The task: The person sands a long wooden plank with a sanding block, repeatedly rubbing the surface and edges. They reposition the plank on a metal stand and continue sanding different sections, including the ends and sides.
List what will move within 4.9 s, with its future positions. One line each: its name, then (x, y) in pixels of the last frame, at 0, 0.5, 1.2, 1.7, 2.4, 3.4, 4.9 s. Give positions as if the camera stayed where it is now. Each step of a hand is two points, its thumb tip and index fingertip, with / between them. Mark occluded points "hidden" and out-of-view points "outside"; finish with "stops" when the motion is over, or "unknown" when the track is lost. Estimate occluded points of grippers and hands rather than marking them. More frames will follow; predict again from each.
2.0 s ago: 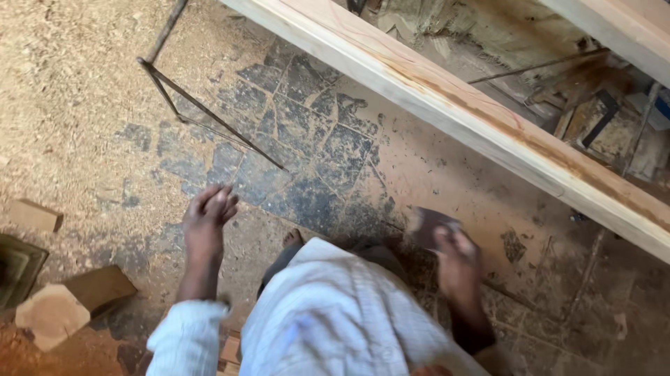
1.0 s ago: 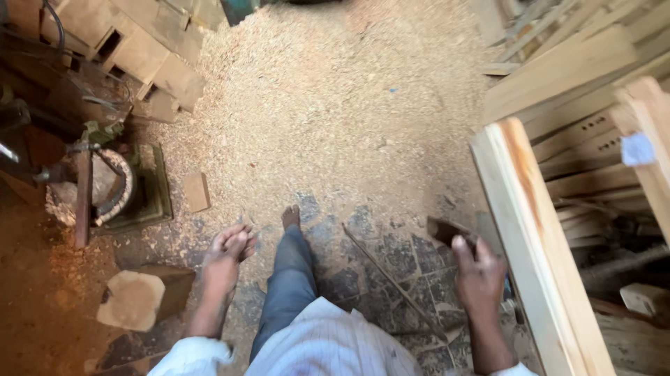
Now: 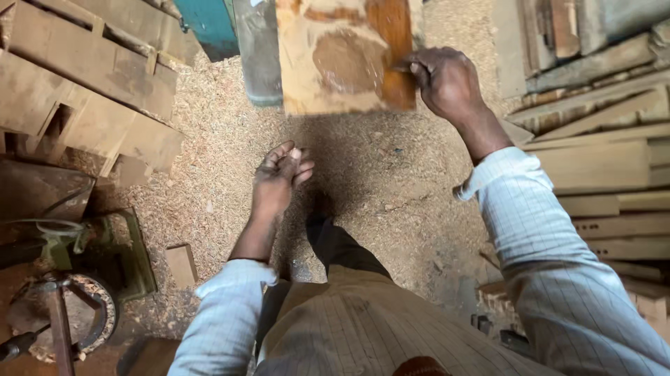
dark flat sanding block / scraper: (406, 67) (381, 76) (405, 193) outside outside outside outside
long wooden plank with red markings: (514, 368) (514, 368) (514, 368) (514, 368) (514, 368) outside outside
left hand: (293, 157)/(292, 146) (288, 127)/(297, 126) (271, 197)/(278, 186) (332, 323)/(334, 313) outside outside outside
right hand: (409, 60)/(403, 65) (384, 75)/(382, 70) (415, 196)/(410, 184) outside outside outside outside

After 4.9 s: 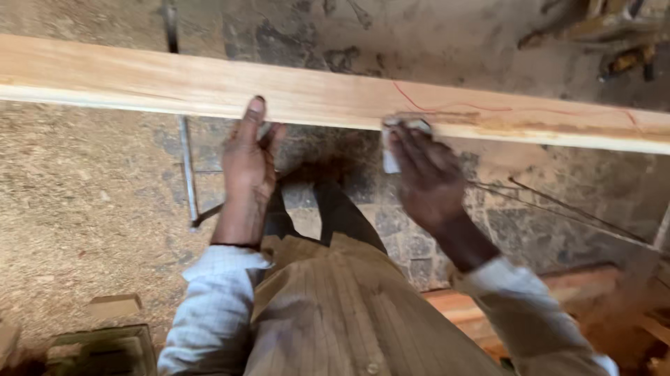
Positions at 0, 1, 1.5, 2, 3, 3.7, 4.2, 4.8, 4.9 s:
dark flat sanding block / scraper: (402, 140) (329, 150) (411, 140) (399, 154) (371, 122) (399, 127) (417, 135) (378, 164) (414, 159)
long wooden plank with red markings: (403, 108) (426, 107) (420, 107) (413, 109) (391, 106) (401, 107) (394, 109) (401, 110) (402, 115)
left hand: (255, 98)/(257, 98) (251, 101)/(257, 102) (253, 102)/(255, 106) (210, 106)/(234, 109) (212, 91)/(238, 99) (213, 91)/(237, 93) (212, 93)/(231, 97) (212, 88)/(236, 91) (211, 89)/(234, 91)
right hand: (410, 163)/(395, 135) (347, 152)/(338, 145) (416, 138)/(413, 130) (407, 158)/(405, 150) (388, 119)/(375, 112) (398, 159)/(404, 129) (419, 155)/(410, 126) (387, 160)/(392, 159) (418, 154)/(417, 155)

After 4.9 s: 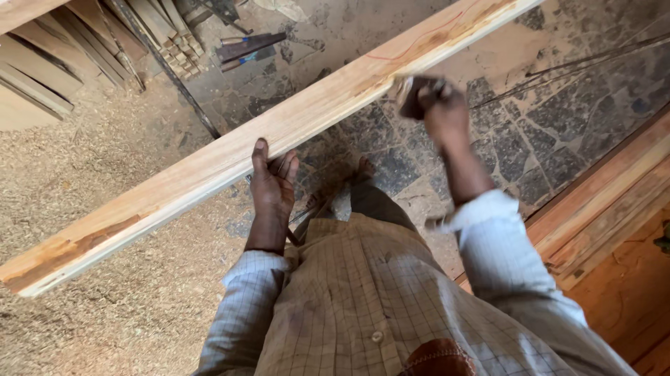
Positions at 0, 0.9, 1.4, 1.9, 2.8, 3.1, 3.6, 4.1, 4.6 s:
dark flat sanding block / scraper: (418, 96) (515, 68) (539, 65) (502, 40) (422, 74) (348, 128) (511, 34) (402, 83) (418, 110)
long wooden plank with red markings: (385, 67) (364, 64) (341, 70) (343, 77) (364, 86) (358, 85) (358, 78) (360, 79) (373, 85)
left hand: (257, 144)/(268, 142) (249, 142)/(263, 143) (236, 153)/(247, 143) (237, 153)/(237, 154) (243, 157)/(247, 158) (246, 151)/(247, 154) (245, 152)/(248, 155) (249, 152)/(254, 156) (247, 154)/(246, 144)
right hand: (418, 90)/(418, 93) (521, 81)/(515, 76) (549, 61)/(551, 57) (511, 32)/(504, 30) (426, 65)/(422, 66) (355, 118)/(347, 112) (515, 34)/(510, 31) (404, 82)/(401, 83) (422, 100)/(414, 101)

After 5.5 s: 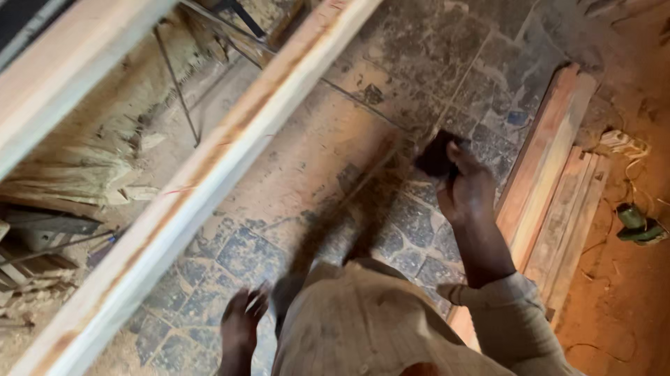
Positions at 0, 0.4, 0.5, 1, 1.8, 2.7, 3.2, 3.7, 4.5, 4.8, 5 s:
dark flat sanding block / scraper: (440, 155) (485, 37) (476, 6) outside outside outside outside outside outside outside outside
long wooden plank with red markings: (162, 225) (162, 225) (162, 225) (162, 225) (162, 225) (162, 225) (162, 225) (162, 225) (162, 225) (337, 20) (347, 12)
left hand: (241, 295)/(247, 291) (349, 182)/(344, 183) (378, 150)/(368, 149) (422, 91)/(403, 96) (412, 99)/(405, 97) (414, 105)/(404, 100) (414, 103)/(397, 100) (432, 47)/(417, 53) outside outside outside
right hand: (453, 150)/(442, 142) (503, 38)/(495, 30) (491, 7)/(484, 5) outside outside outside outside outside outside outside outside

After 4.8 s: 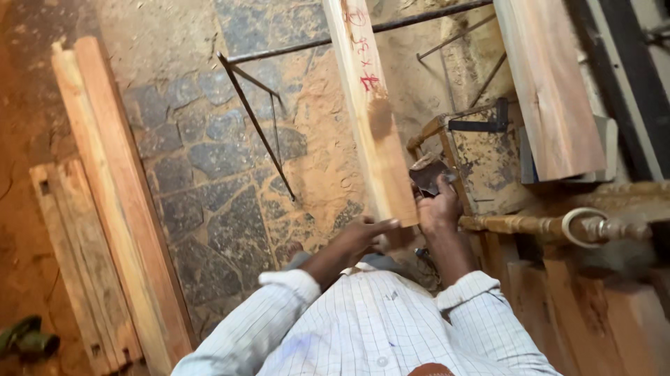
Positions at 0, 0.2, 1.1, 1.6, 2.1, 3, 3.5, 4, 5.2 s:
dark flat sanding block / scraper: (430, 174) (433, 172) (442, 162) (369, 116) (350, 132) (357, 127) (364, 68) (355, 130) (372, 138)
long wooden plank with red markings: (358, 57) (351, 84) (318, 108) (339, 116) (341, 110) (344, 101) stops
left hand: (394, 223)/(388, 226) (405, 247)/(390, 246) (365, 248)/(368, 237) (371, 246)/(379, 235) (375, 247)/(381, 238) (376, 244)/(383, 234) stops
right hand: (444, 177)/(438, 171) (443, 172)/(438, 167) (452, 161)/(444, 153) (385, 125)/(374, 111) (370, 136)/(351, 135) (360, 124)/(355, 122) (363, 60)/(361, 59) (361, 144)/(350, 129) (376, 137)/(367, 133)

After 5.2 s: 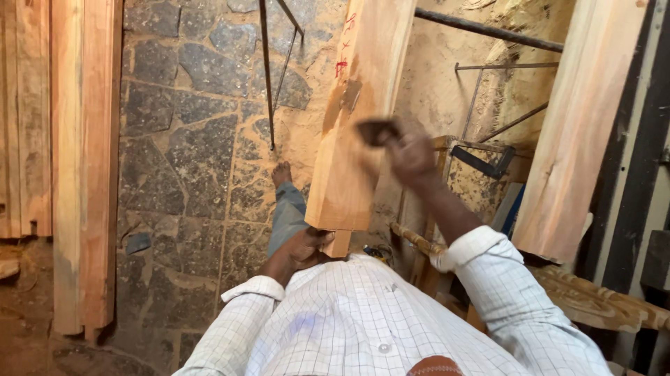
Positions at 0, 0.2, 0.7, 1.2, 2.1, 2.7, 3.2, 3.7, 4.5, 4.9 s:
dark flat sanding block / scraper: (378, 133) (398, 113) (408, 126) (455, 132) (454, 106) (416, 166) (434, 173) (457, 185) (494, 180) (481, 175)
long wooden plank with red markings: (368, 73) (372, 72) (375, 70) (389, 79) (385, 82) (374, 65) (377, 47) outside outside outside
left hand: (334, 233)/(342, 223) (337, 233)/(344, 222) (353, 245)/(351, 240) (371, 246)/(351, 233) (371, 248)/(353, 234) (363, 246)/(356, 239) (353, 240)/(355, 234) (358, 235)/(366, 233) (334, 238)/(340, 231) (196, 180)/(207, 177)
right hand: (383, 134)/(376, 125) (403, 110)/(397, 100) (411, 125)/(405, 122) (466, 131)/(458, 125) (464, 102)/(461, 94) (432, 169)/(417, 167) (453, 169)/(444, 156) (476, 184)/(465, 173) (536, 180)/(514, 157) (522, 177)/(507, 153)

